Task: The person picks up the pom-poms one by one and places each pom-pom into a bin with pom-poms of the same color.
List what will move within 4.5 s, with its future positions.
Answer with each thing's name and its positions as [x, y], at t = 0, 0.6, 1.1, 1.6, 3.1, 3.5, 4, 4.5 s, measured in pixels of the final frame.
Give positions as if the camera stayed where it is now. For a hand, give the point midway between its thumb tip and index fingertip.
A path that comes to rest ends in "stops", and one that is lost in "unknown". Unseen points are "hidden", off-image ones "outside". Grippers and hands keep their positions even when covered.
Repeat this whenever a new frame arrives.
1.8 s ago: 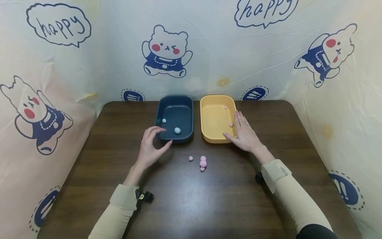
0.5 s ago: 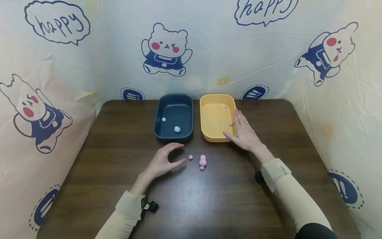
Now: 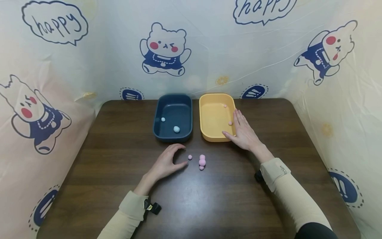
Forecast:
small pink pom-pom: [190, 157] [190, 157] [190, 157] [190, 157] [188, 156] [188, 155] [189, 153] [192, 150]
left hand: [181, 156] [183, 156] [185, 157] [185, 157] [183, 157] [184, 156] [185, 154] [187, 151]

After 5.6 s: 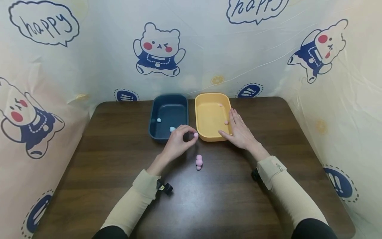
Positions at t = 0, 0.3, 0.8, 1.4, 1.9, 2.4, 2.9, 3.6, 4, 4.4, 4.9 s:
small pink pom-pom: [196, 135] [197, 133] [200, 129] [206, 124] [211, 120] [211, 116] [212, 113] [208, 121] stops
left hand: [192, 136] [194, 134] [196, 130] [202, 125] [207, 121] [207, 117] [207, 114] [206, 119] [204, 125] [202, 133] [199, 145]

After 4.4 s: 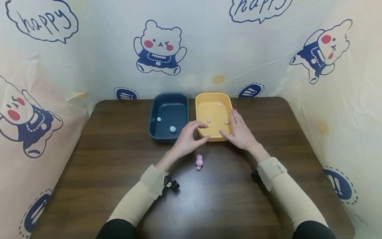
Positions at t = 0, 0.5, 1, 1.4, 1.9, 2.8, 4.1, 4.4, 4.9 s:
large pink pom-pom: [199, 163] [199, 163] [199, 163] [199, 163] [199, 163] [200, 162] [200, 160] [199, 158] [200, 153]
left hand: [203, 133] [200, 145] [196, 152] [195, 157] [195, 161] [196, 163] [197, 161] [196, 160] [197, 154]

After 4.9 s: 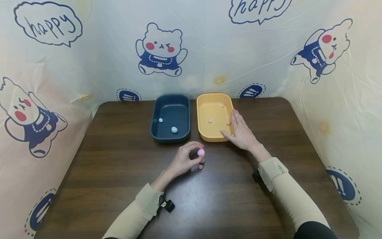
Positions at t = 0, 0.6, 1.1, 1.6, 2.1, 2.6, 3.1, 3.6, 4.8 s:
large pink pom-pom: [201, 153] [203, 141] [203, 137] [206, 132] [209, 127] [213, 122] [215, 118] [215, 119] [224, 116]
left hand: [198, 154] [200, 143] [200, 138] [203, 134] [206, 128] [210, 122] [211, 118] [212, 118] [209, 129]

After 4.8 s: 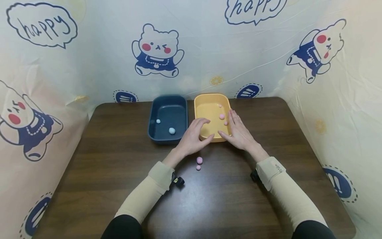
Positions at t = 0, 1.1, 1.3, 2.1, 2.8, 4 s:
medium pink pom-pom: [199, 160] [199, 160] [199, 160] [199, 159] [197, 156] [201, 143]
left hand: [206, 129] [197, 156] [196, 157] [197, 159] [195, 157] [199, 143]

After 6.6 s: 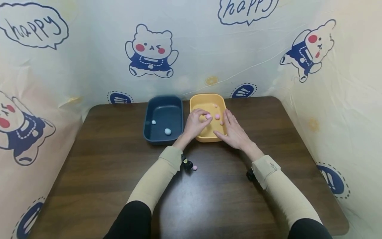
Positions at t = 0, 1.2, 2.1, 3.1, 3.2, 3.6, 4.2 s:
medium pink pom-pom: [208, 117] [203, 126] stops
small pink pom-pom: [195, 168] [195, 168] [195, 168] [195, 168] [195, 168] [195, 168] [192, 158]
left hand: [206, 116] [202, 129] [192, 153] [192, 164] [193, 164] [192, 166] [188, 159]

